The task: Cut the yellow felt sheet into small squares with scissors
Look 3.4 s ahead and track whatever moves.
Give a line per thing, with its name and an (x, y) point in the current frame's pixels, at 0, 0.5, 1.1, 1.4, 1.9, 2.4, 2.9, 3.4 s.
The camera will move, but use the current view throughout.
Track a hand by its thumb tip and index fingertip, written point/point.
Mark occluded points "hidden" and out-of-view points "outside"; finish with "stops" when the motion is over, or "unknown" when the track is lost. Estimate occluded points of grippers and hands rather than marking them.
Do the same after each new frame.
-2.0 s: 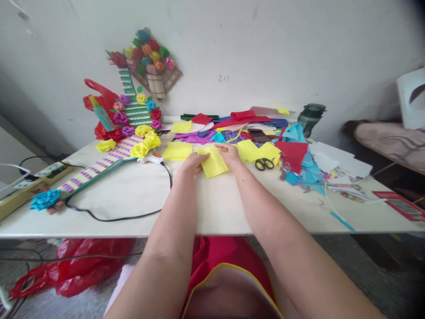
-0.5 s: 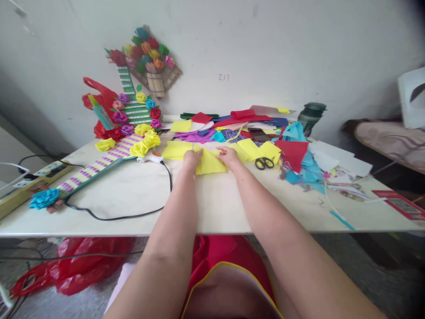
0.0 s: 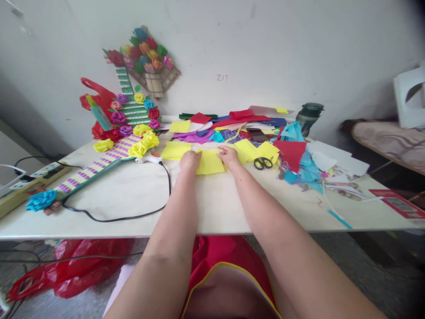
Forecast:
long yellow felt strip: (211, 162) (212, 163) (212, 163) (212, 164) (211, 164) (210, 164) (211, 164) (219, 156)
right hand: (217, 154)/(216, 147) (226, 152)/(223, 150) (222, 154)/(220, 151) (222, 154)/(218, 152) (219, 157)/(216, 157) (217, 157)/(218, 154) (219, 154)/(223, 147) (202, 163)/(203, 156)

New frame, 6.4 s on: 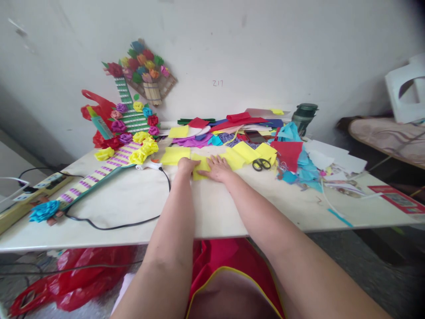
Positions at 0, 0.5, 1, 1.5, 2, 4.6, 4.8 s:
right hand: (198, 170)/(207, 158) (199, 169)/(208, 156) (199, 168)/(202, 160) (205, 166)/(208, 159) (206, 165)/(208, 158) stops

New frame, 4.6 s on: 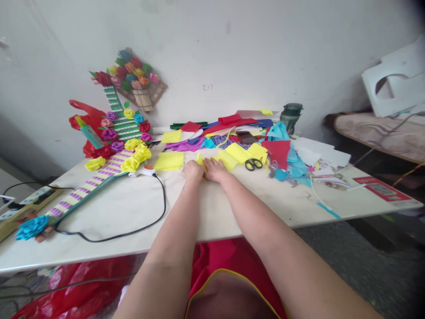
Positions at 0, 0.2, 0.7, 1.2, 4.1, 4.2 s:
long yellow felt strip: (202, 160) (205, 164) (206, 161) (207, 161) (216, 158) (215, 158)
right hand: (202, 170)/(204, 160) (203, 170)/(207, 160) (205, 172)/(208, 159) (205, 174)/(209, 159) (252, 154)/(254, 152) (254, 152)/(255, 150)

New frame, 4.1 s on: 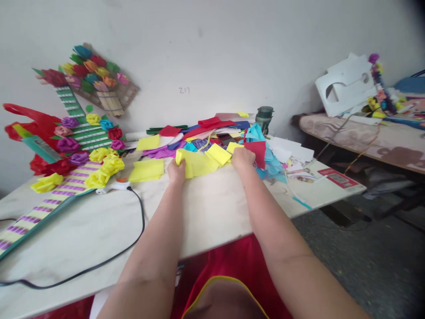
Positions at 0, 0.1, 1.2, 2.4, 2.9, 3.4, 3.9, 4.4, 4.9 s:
long yellow felt strip: (198, 163) (198, 163) (186, 160) (187, 160) (186, 160) (186, 161) (186, 160) (185, 161) hidden
black-handled scissors: hidden hidden (205, 171) (194, 175) stops
left hand: (183, 160)/(182, 159) (183, 160)/(182, 160) (174, 159)/(173, 157) (173, 159)/(172, 159) (171, 160)/(170, 160) stops
right hand: (233, 156)/(235, 154) (235, 155)/(236, 153) (202, 167)/(200, 176) (191, 167)/(190, 179) (191, 166)/(189, 179) (189, 168)/(189, 179) stops

